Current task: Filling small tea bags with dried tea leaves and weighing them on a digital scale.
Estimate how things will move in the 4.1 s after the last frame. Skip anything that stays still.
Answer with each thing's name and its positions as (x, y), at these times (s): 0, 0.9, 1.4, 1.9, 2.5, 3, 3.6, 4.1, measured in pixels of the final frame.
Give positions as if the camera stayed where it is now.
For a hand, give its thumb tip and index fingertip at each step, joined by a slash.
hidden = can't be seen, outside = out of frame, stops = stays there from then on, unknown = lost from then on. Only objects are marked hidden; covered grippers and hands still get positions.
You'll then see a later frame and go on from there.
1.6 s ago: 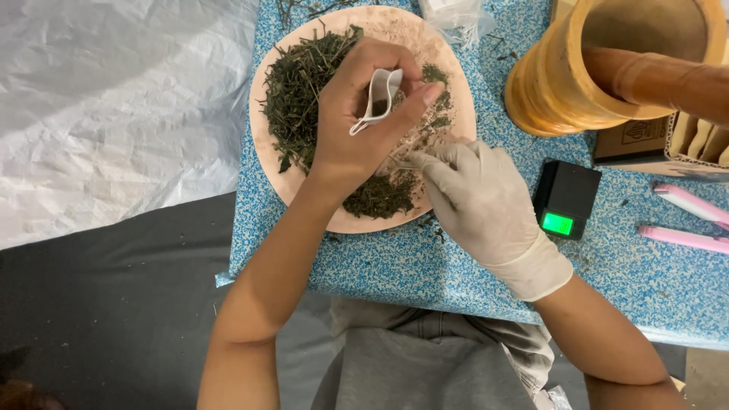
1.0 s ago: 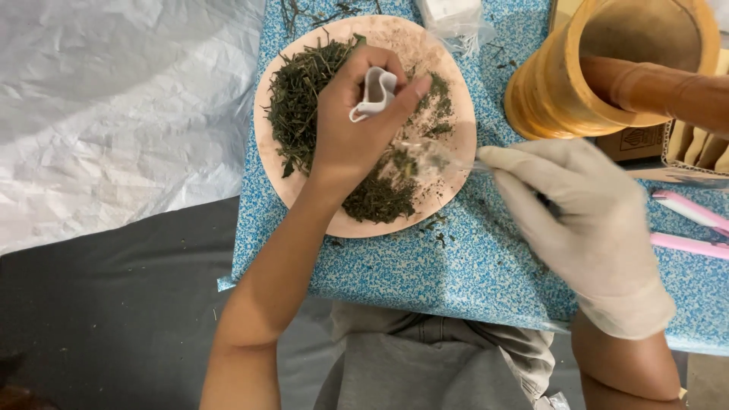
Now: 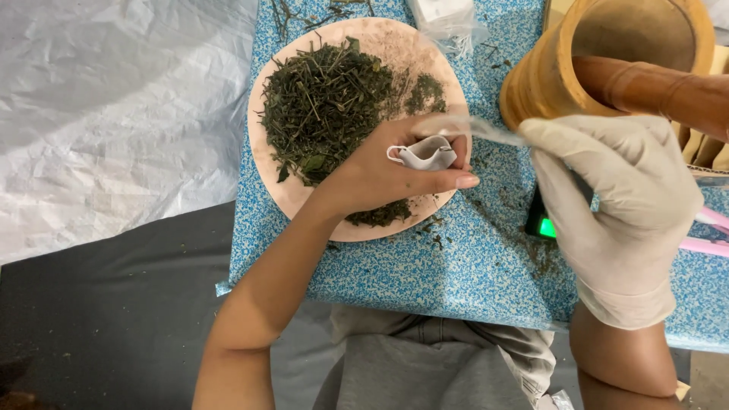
white drawstring tea bag: (428, 153) (449, 161) (586, 206) (581, 185) (583, 186) (583, 186) (576, 187) (562, 188)
clear plastic spoon: (501, 134) hidden hidden (414, 164) stops
left hand: (473, 181)/(458, 173) (456, 163)/(508, 135) (404, 116)/(442, 68) (419, 107)/(436, 76) (424, 107)/(434, 84) (430, 110)/(439, 89) (435, 113)/(446, 94) (439, 117)/(451, 96)
right hand: (537, 134)/(534, 122) (457, 171)/(462, 151) (629, 198)/(636, 188) (628, 179)/(636, 175) (699, 193)/(669, 193) (675, 191)/(648, 189) (636, 185)/(608, 219) (626, 187)/(596, 210)

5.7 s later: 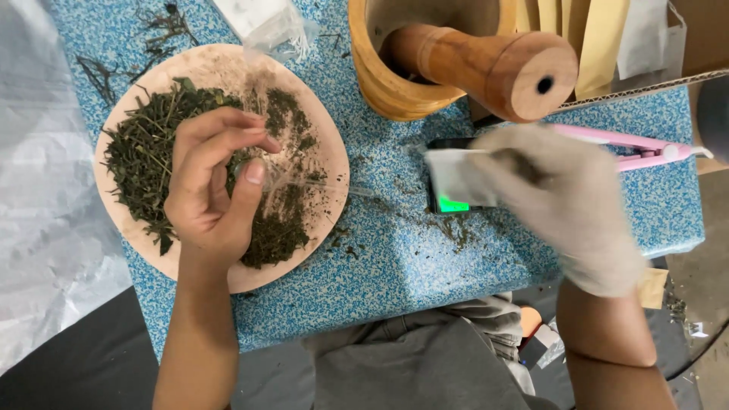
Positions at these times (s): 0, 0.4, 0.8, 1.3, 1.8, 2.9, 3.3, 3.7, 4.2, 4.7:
left hand: (256, 161)/(259, 138) (246, 149)/(254, 129) (175, 125)/(176, 96) (159, 132)/(159, 100) (206, 65)/outside (213, 13)/outside (216, 12)/outside (219, 13)/(216, 32) (212, 8)/outside (202, 7)/outside

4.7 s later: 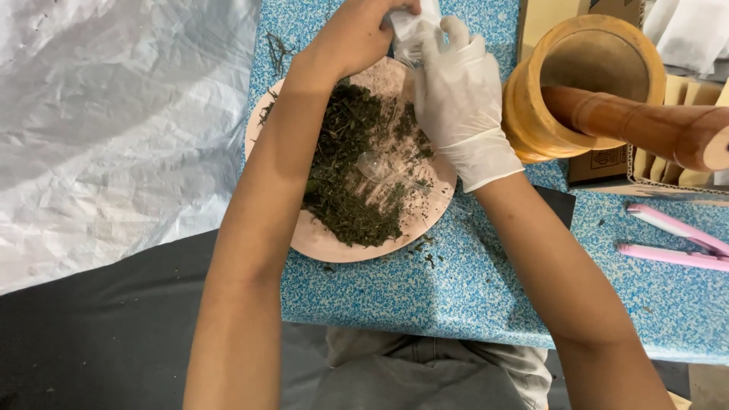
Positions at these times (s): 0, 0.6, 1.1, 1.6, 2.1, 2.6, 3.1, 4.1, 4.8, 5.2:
white drawstring tea bag: hidden (407, 35) (419, 43) (429, 156) (466, 149) (432, 148) (413, 141) (431, 210) (429, 201) (359, 159)
left hand: (385, 26)/(416, 20) (388, 29)/(416, 18) (387, 23)/(422, 4) (420, 113)/(435, 90) (468, 175)/(463, 158) (436, 169)/(439, 168) (430, 173)/(429, 168) (443, 191)/(445, 181) (452, 188)/(445, 172) (392, 134)/(372, 140)
right hand: (419, 68)/(434, 34) (433, 34)/(432, 40) (418, 60)/(435, 73) (455, 169)/(453, 161) (469, 166)/(465, 164) (468, 171)/(463, 168) (461, 173)/(444, 171) (434, 222)/(431, 204) (431, 210)/(431, 206) (426, 185)/(430, 161)

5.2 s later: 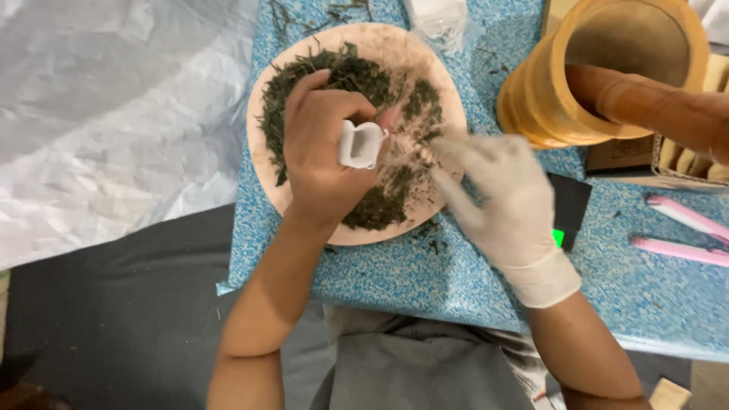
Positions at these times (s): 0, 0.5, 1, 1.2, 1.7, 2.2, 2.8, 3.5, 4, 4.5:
white drawstring tea bag: (361, 145) (297, 123) (298, 121) (301, 124) (307, 124) (305, 124) (306, 122) (310, 123) (372, 146) (403, 169)
clear plastic spoon: hidden (408, 212) (421, 213) (423, 189) (442, 179) (445, 168) (465, 181) (448, 180) (483, 179) (484, 174)
left hand: (397, 119)/(375, 125) (332, 93)/(308, 100) (331, 90)/(306, 98) (335, 90)/(309, 97) (342, 93)/(316, 99) (341, 95)/(317, 100) (342, 94)/(317, 100) (346, 99)/(321, 100) (402, 154)/(389, 140) (419, 198)/(412, 158)
right hand: (432, 173)/(436, 147) (407, 222)/(392, 207) (427, 212)/(414, 206) (432, 193)/(420, 184) (449, 189)/(444, 159) (458, 188)/(457, 160) (487, 168)/(468, 187) (452, 165)/(433, 178) (532, 158)/(494, 166) (533, 156)/(497, 163)

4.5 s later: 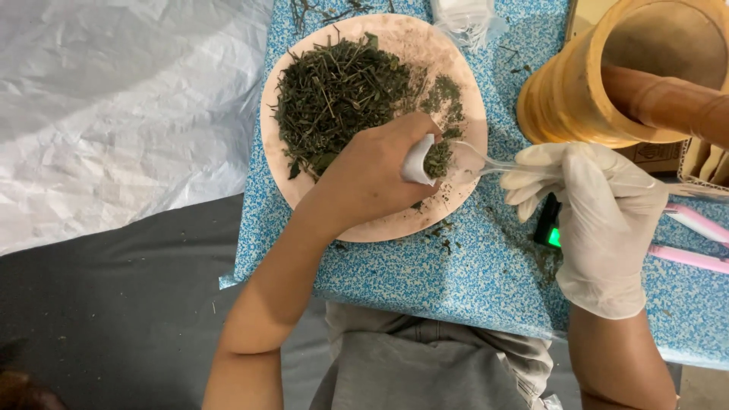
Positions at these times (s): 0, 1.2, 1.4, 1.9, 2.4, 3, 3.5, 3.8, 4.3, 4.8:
white drawstring tea bag: (421, 161) (383, 122) (342, 110) (347, 110) (407, 133) (420, 141) (421, 143) (380, 115) (355, 134) (540, 193)
clear plastic spoon: (513, 169) (551, 133) (495, 153) (460, 169) (541, 155) (514, 162) (518, 155) (518, 135) (450, 115) (450, 115)
left hand: (436, 191)/(433, 149) (425, 121)/(409, 117) (387, 90)/(361, 104) (392, 93)/(368, 103) (436, 139)/(422, 119) (444, 157)/(431, 123) (444, 158)/(430, 126) (416, 112)/(398, 105) (369, 122)/(411, 58) (581, 221)/(647, 145)
right hand: (569, 151)/(526, 157) (616, 130)/(564, 124) (502, 149)/(491, 147) (469, 155)/(446, 160) (618, 130)/(550, 146) (569, 151)/(529, 143) (574, 134)/(533, 132) (580, 119)/(528, 125) (459, 223)/(479, 158) (576, 215)/(575, 203)

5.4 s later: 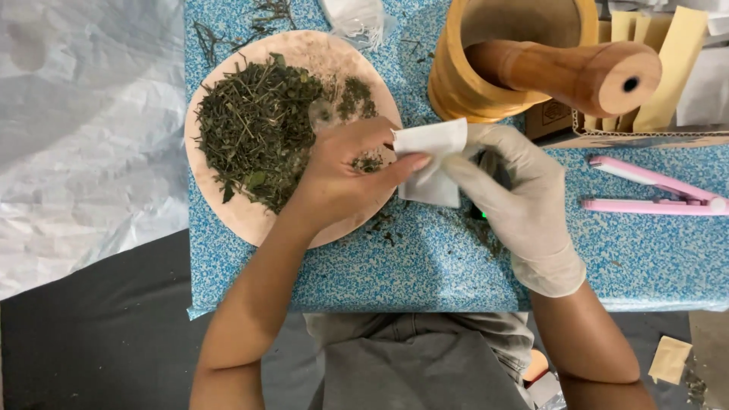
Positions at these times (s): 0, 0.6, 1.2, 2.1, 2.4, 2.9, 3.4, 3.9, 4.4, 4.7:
white drawstring tea bag: (431, 162) (514, 159) (508, 157) (508, 157) (508, 157) (508, 157) (508, 157) (539, 165) hidden hidden
left hand: (418, 162)/(422, 140) (412, 148)/(416, 139) (397, 132)/(405, 124) (398, 137)/(410, 128) (398, 135)/(410, 126) (397, 137)/(409, 128) (401, 138)/(412, 130) (399, 137)/(411, 130) (405, 136)/(417, 120) (468, 133)/(440, 39)
right hand: (455, 161)/(458, 140) (533, 163)/(539, 164) (598, 154)/(583, 155) (544, 168)/(531, 151) (564, 164)/(545, 149) (581, 156)/(559, 152) (537, 150)/(540, 154) (571, 164)/(569, 160) unknown

